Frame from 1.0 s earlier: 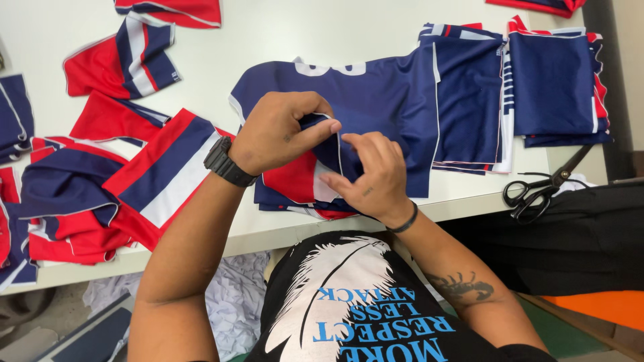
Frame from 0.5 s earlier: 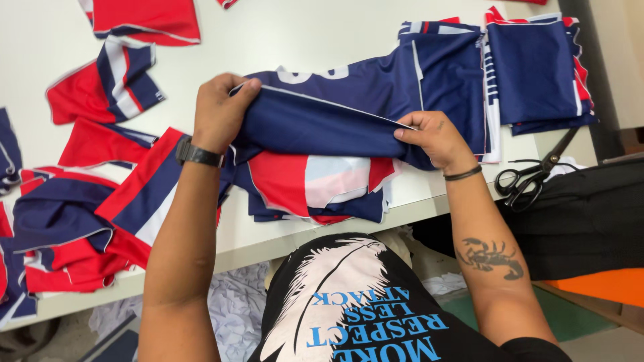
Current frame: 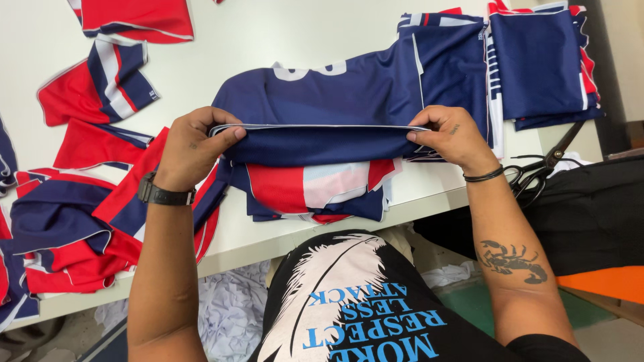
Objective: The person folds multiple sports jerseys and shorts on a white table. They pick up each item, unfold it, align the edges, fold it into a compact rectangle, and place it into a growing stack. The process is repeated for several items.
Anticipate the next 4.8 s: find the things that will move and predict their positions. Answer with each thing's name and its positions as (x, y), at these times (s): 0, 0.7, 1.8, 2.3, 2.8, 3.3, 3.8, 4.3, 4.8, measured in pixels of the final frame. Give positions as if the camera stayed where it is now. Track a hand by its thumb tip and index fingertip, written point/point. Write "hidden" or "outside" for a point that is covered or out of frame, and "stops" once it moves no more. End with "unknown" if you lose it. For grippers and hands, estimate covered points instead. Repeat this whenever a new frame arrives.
navy jersey panel with white number: (322, 121) (318, 143) (324, 160) (341, 221) (286, 242) (312, 227) (209, 138) (294, 203) (308, 243)
left hand: (242, 130)/(239, 127) (237, 225)/(237, 215) (208, 143)/(208, 136) (152, 274)/(139, 272) (294, 170)/(299, 176) (315, 240)/(291, 190) (88, 5)/outside (240, 295)/(242, 279) (236, 274)/(239, 257)
right hand: (410, 135)/(410, 130) (434, 186)/(424, 175) (454, 86)/(462, 76) (584, 217)/(591, 206) (309, 165)/(298, 144) (371, 179)/(369, 164) outside (431, 250)/(428, 241) (401, 207)/(396, 202)

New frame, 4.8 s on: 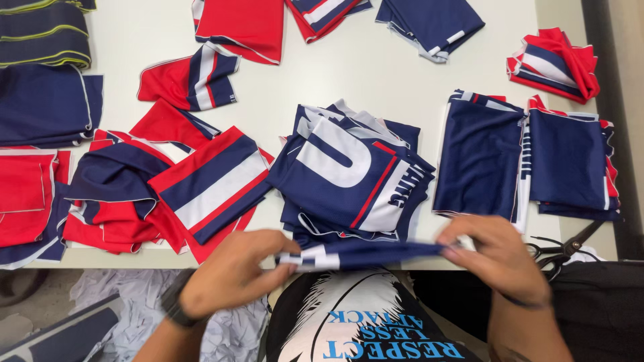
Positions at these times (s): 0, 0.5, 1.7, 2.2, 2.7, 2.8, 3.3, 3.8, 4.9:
navy jersey panel with white number: (362, 256) (388, 106) (349, 191) (357, 191) (368, 196) (368, 199) (359, 193) (365, 188) hidden
folded navy fabric piece with white tabs: (431, 20) (431, 20) (431, 20) (431, 20) (431, 20) (431, 20) (431, 19) (460, 55) (355, 174)
left hand: (296, 263)/(301, 250) (329, 15)/(321, 5) (293, 154)/(288, 134) (313, 180)/(311, 158) (358, 198)/(352, 164) (358, 199)/(352, 165) (348, 199)/(338, 168) (399, 93)/(403, 9) (326, 240)/(295, 211)
right hand: (444, 252)/(441, 246) (536, 35)/(548, 27) (403, 174)/(416, 151) (371, 203)/(383, 169) (422, 136)/(419, 133) (451, 77)/(450, 79) (457, 33)/(470, 30) (486, 18)/(500, 1) (343, 233)/(336, 185)

